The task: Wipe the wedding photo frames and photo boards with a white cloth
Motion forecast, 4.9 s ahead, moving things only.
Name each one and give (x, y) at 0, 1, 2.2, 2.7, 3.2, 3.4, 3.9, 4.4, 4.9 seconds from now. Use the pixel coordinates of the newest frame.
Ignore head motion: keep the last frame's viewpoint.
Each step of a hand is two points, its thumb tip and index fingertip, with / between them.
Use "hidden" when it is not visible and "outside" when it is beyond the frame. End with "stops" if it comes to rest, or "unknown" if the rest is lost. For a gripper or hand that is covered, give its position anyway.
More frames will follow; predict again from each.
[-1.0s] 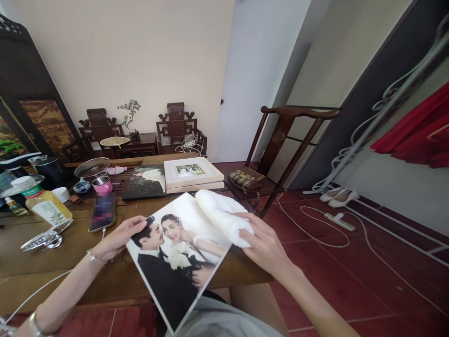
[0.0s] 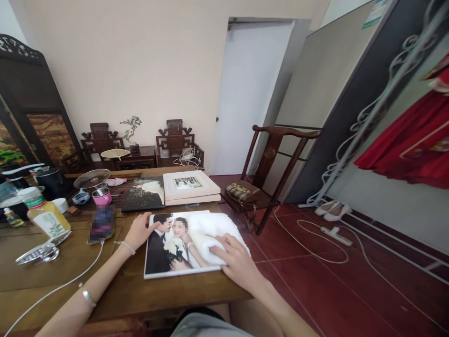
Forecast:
fluffy white cloth: (217, 237) (205, 216) (210, 218) (220, 252) (206, 215) (204, 214) (211, 254) (208, 222) (210, 235)
left hand: (160, 222)/(154, 215) (172, 236)/(171, 221) (170, 237)/(171, 224) (170, 236)/(170, 223) stops
right hand: (229, 259)/(210, 251) (215, 230)/(200, 226) (212, 230)/(206, 228) (230, 280)/(215, 278) (202, 222)/(199, 221) (207, 227)/(200, 227) (225, 284)/(212, 286) (210, 240)/(200, 238) (214, 260)/(203, 257)

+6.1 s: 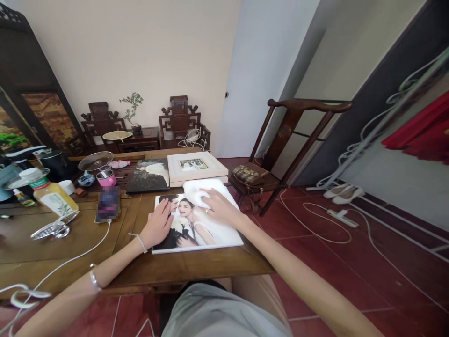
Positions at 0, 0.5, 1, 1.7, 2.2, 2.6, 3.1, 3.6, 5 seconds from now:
fluffy white cloth: (208, 196) (222, 242) (206, 202) (203, 203) (215, 246) (200, 204) (212, 248) (199, 201) (176, 196)
left hand: (173, 215)/(173, 203) (173, 215)/(174, 205) (173, 216)/(174, 204) (173, 216)/(174, 205) (173, 216)/(174, 205) (172, 216)/(175, 204) (172, 216)/(174, 205) (172, 213)/(174, 204) (178, 219)/(180, 209)
right hand: (209, 208)/(200, 205) (237, 274)/(222, 275) (203, 218)/(196, 218) (199, 218)/(191, 215) (214, 276)/(202, 274) (191, 220)/(185, 216) (209, 281)/(195, 276) (189, 219)/(181, 211) (174, 198)/(173, 202)

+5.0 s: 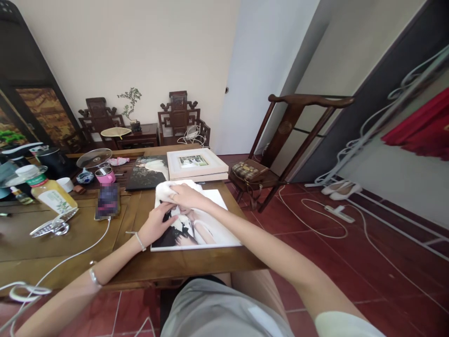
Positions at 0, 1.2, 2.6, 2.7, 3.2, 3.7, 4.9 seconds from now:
fluffy white cloth: (175, 193) (213, 201) (212, 202) (216, 212) (207, 209) (207, 217) (208, 240)
left hand: (178, 215)/(180, 205) (175, 215)/(178, 202) (176, 215)/(178, 200) (176, 215)/(178, 200) (176, 215)/(177, 201) (172, 211)/(174, 200) (169, 211)/(174, 201)
right hand: (173, 195)/(173, 198) (215, 212)/(211, 213) (212, 219)/(205, 218) (218, 236)/(211, 237) (205, 228)/(199, 225) (203, 245)/(195, 241) (203, 271)/(194, 267)

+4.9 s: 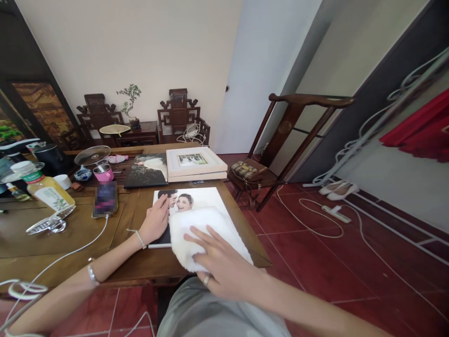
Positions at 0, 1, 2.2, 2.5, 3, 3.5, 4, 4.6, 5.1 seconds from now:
fluffy white cloth: (206, 239) (214, 228) (199, 196) (163, 191) (209, 190) (225, 232) (211, 189) (222, 216) (209, 190)
left hand: (168, 209)/(173, 199) (166, 210)/(173, 200) (173, 216)/(177, 204) (174, 216)/(178, 206) (174, 216)/(177, 203) (173, 216)/(177, 203) (169, 212)/(175, 200) stops
right hand: (201, 270)/(192, 266) (213, 252)/(205, 255) (198, 198)/(197, 204) (162, 192)/(163, 195) (210, 193)/(210, 199) (234, 254)/(227, 254) (209, 196)/(207, 200) (225, 233)/(222, 237) (208, 198)/(206, 201)

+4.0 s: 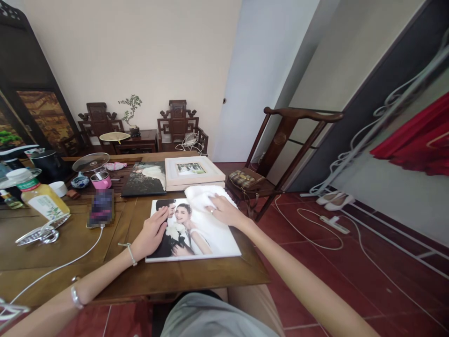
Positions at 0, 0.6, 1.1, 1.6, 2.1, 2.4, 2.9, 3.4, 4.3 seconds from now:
fluffy white cloth: (209, 199) (221, 228) (208, 200) (216, 237) (204, 210) (206, 248) (188, 203) (196, 225) (202, 224)
right hand: (208, 207)/(206, 211) (224, 246)/(221, 250) (206, 208)/(204, 211) (221, 258)/(217, 261) (198, 223)/(197, 226) (208, 276)/(204, 278) (183, 217)/(181, 216) (189, 247)/(187, 243) (198, 244)/(194, 246)

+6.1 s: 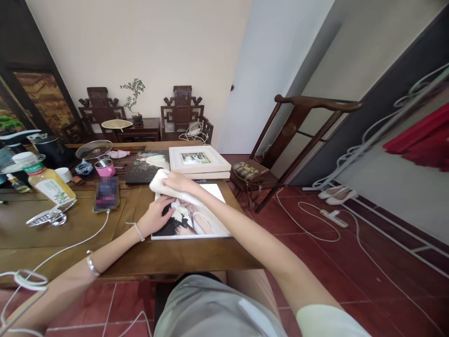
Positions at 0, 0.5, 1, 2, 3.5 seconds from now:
fluffy white cloth: (168, 184) (224, 190) (229, 230) (202, 208) (185, 209)
left hand: (176, 208)/(179, 201) (176, 208)/(178, 200) (176, 208)/(178, 197) (175, 206)/(178, 197) (161, 191)/(167, 185)
right hand: (166, 183)/(168, 186) (221, 186)/(218, 187) (236, 238)/(231, 241) (196, 225)/(190, 224) (175, 234)/(170, 232)

